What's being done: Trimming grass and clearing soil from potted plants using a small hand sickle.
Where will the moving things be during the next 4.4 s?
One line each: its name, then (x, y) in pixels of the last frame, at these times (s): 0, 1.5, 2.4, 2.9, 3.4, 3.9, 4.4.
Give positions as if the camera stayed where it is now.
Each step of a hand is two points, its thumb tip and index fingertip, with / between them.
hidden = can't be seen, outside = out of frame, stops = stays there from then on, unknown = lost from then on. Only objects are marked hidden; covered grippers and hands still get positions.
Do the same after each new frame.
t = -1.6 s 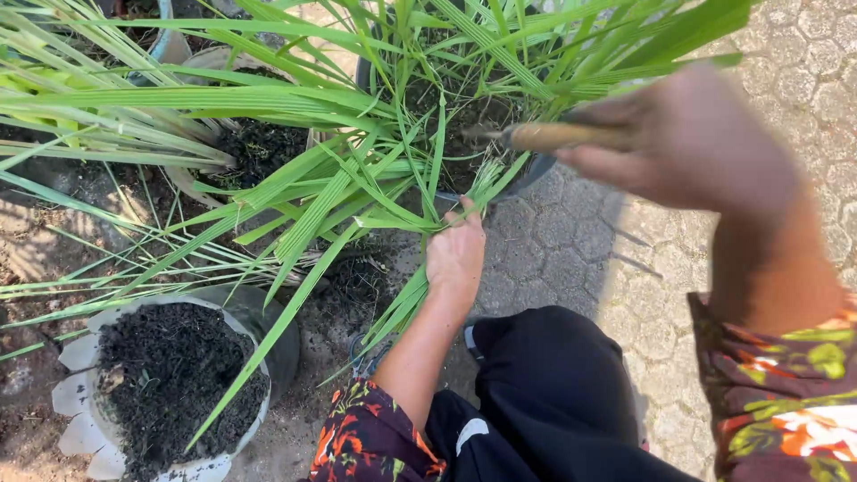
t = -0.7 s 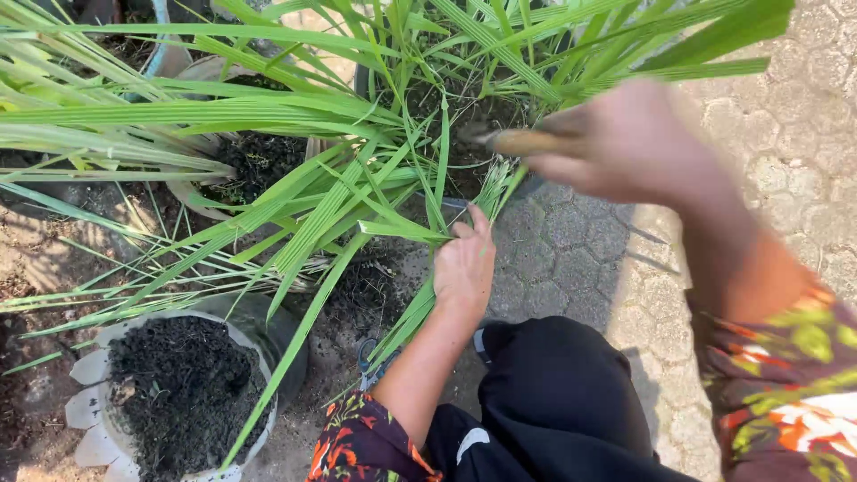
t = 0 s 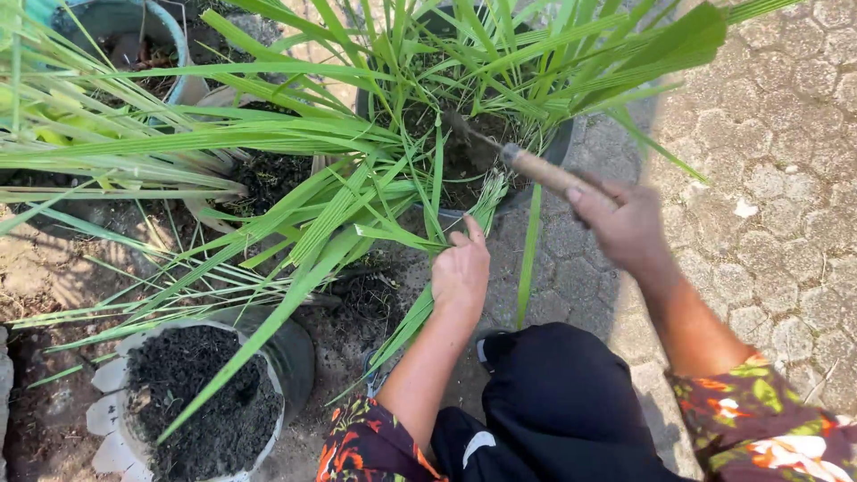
small hand sickle with wooden handle: (522, 161) (483, 205) (477, 190) (508, 183) (467, 194) (482, 213) (481, 197)
left hand: (463, 257)/(461, 213) (471, 256)/(464, 224) (464, 261)/(459, 219) (463, 257)/(459, 214) (469, 264)/(466, 240) (470, 267)/(465, 224) (467, 260)/(468, 220)
right hand: (572, 193)/(580, 172) (480, 245)/(498, 213) (476, 194)/(493, 186) (532, 225)/(542, 189) (463, 236)/(473, 199) (495, 247)/(505, 223) (483, 221)/(507, 208)

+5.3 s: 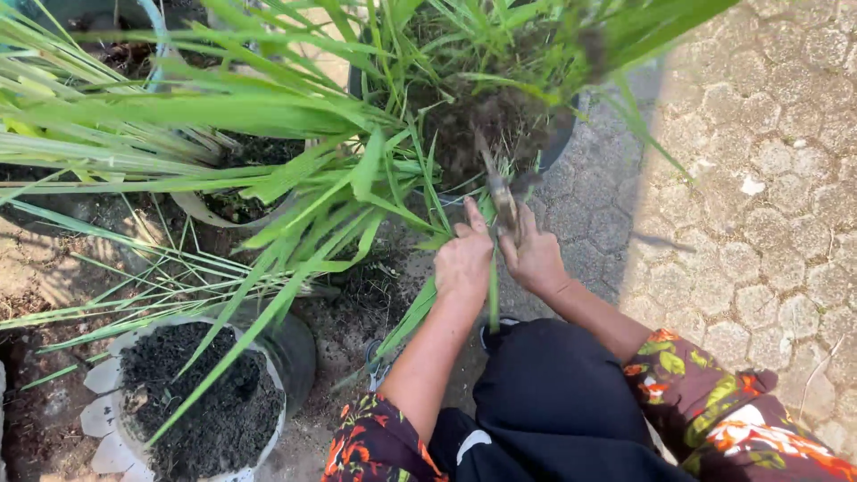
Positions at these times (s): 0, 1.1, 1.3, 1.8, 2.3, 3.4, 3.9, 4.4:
small hand sickle with wooden handle: (499, 191) (512, 181) (528, 116) (502, 170) (486, 144) (476, 123) (514, 131) (486, 198)
right hand: (504, 234)/(519, 196) (529, 212)/(536, 174) (559, 149)/(562, 109) (526, 198)/(535, 174) (505, 172)/(490, 148) (505, 145)/(515, 107) (546, 162)/(550, 124) (499, 235)/(499, 203)

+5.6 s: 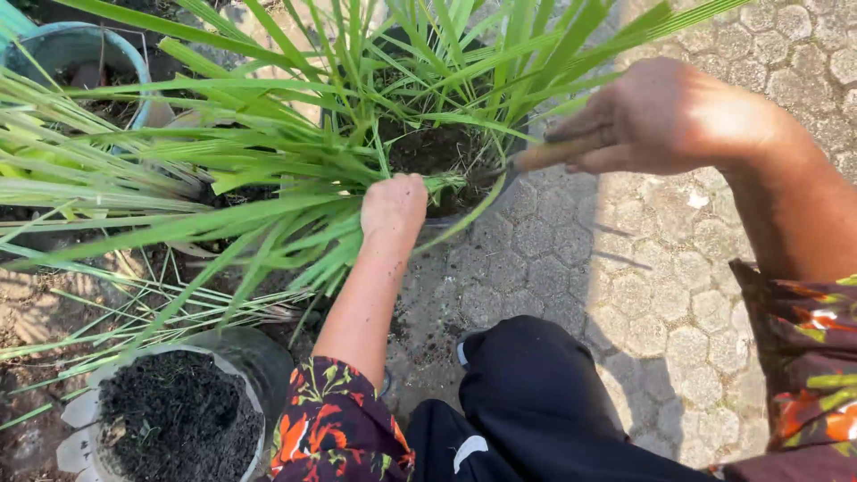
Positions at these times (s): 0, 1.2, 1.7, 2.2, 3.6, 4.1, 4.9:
small hand sickle with wooden handle: (529, 158) (508, 184) (511, 165) (504, 208) (494, 176) (496, 204) (499, 187)
bunch of long green grass leaves: (351, 221) (374, 206) (349, 177) (344, 192) (335, 192) (330, 189) (341, 199)
left hand: (408, 191)/(406, 191) (461, 251)/(473, 220) (451, 190)/(455, 163) (442, 182)/(439, 180) (432, 180)/(432, 179) (435, 179)/(434, 178) (431, 185)/(431, 176)
right hand: (581, 165)/(558, 128) (526, 207)/(516, 183) (538, 180)/(533, 164) (527, 245)/(512, 214) (521, 192)/(529, 182) (509, 227)/(500, 206) (520, 208)/(518, 193)

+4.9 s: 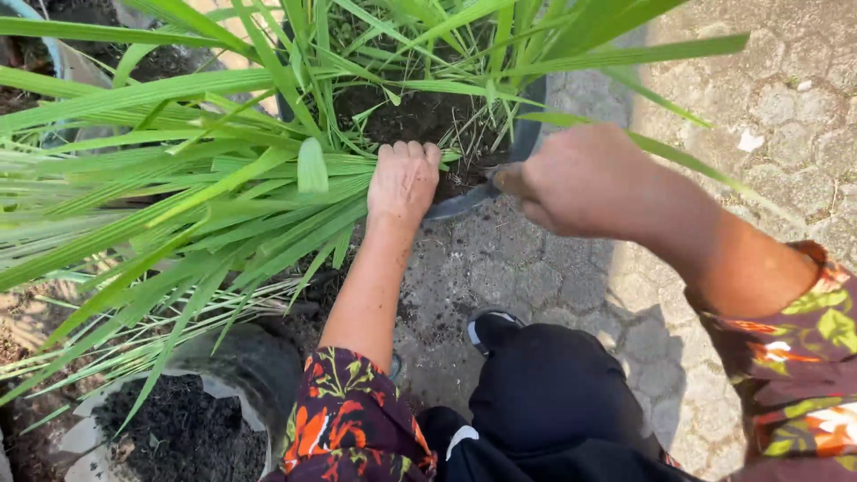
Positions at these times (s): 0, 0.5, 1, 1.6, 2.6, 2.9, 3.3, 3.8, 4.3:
small hand sickle with wooden handle: (503, 177) (570, 194) (481, 198) (475, 231) (448, 231) (464, 199) (462, 226) (494, 246) (494, 266)
left hand: (423, 163)/(422, 151) (409, 247)/(396, 226) (423, 240)/(413, 212) (424, 234)/(411, 221) (428, 229)/(408, 206) (432, 221)/(413, 208) (435, 230)/(413, 204) (433, 228)/(408, 202) (467, 218)/(462, 202)
right hand: (531, 205)/(527, 182) (627, 231)/(626, 184) (498, 211)/(518, 193) (495, 263)/(494, 231) (467, 245)/(469, 226) (477, 218)/(461, 203) (476, 253)/(468, 231) (528, 278)/(530, 236) (514, 275)/(511, 262)

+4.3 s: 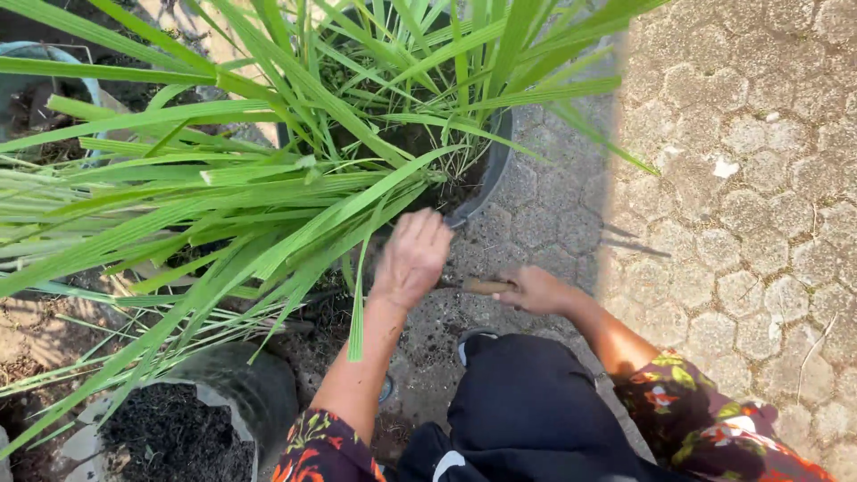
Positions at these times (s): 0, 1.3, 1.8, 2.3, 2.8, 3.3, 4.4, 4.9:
small hand sickle with wooden handle: (477, 285) (507, 176) (516, 173) (522, 177) (515, 139) (487, 179) (442, 190) (459, 162)
bunch of long green grass leaves: (328, 208) (342, 263) (341, 269) (338, 276) (333, 279) (334, 284) (377, 290) (367, 298)
left hand: (445, 236)/(440, 222) (411, 209)/(406, 201) (408, 213)/(406, 207) (407, 215)/(405, 208) (407, 216)/(387, 190) (413, 233)/(385, 204) (410, 278)/(405, 241) (405, 281)/(396, 247)
right hand: (494, 294)/(494, 282) (532, 199)/(535, 173) (546, 178)/(547, 173) (568, 210)/(565, 166) (533, 197)/(539, 153) (511, 208)/(508, 182) (480, 224)/(450, 182) (488, 183)/(477, 162)

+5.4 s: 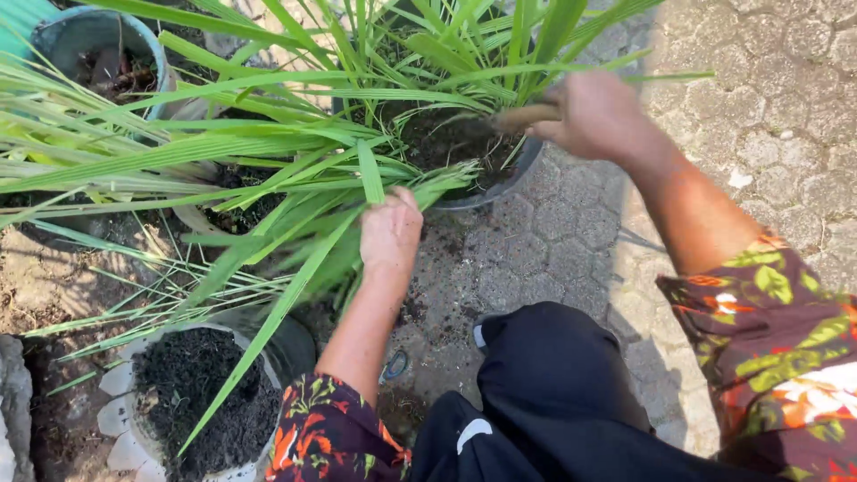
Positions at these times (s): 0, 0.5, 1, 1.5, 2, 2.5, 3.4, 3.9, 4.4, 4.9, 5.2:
small hand sickle with wooden handle: (509, 119) (505, 173) (552, 175) (462, 255) (473, 258) stops
bunch of long green grass leaves: (355, 234) (337, 137) (313, 144) (317, 159) (346, 117) (425, 76) (448, 68) (399, 79) (349, 137) (357, 210) (345, 210)
left hand: (398, 212)/(392, 189) (391, 134)/(387, 127) (380, 152)/(377, 134) (385, 164)/(381, 155) (467, 195)/(469, 157) (461, 209)/(461, 204) (461, 218)/(462, 216) (471, 215)/(463, 208) (465, 180)/(465, 163) (463, 189)/(456, 174) (456, 187)/(445, 169)
right hand: (532, 135)/(542, 112) (536, 177)/(514, 174) (603, 216)/(587, 175) (488, 239)/(500, 229) (432, 148)/(434, 148) (448, 124)/(458, 146) (457, 128)/(462, 152) (447, 154)/(452, 131) (509, 134)/(497, 124) (509, 146)/(509, 141) (493, 176)/(494, 160)

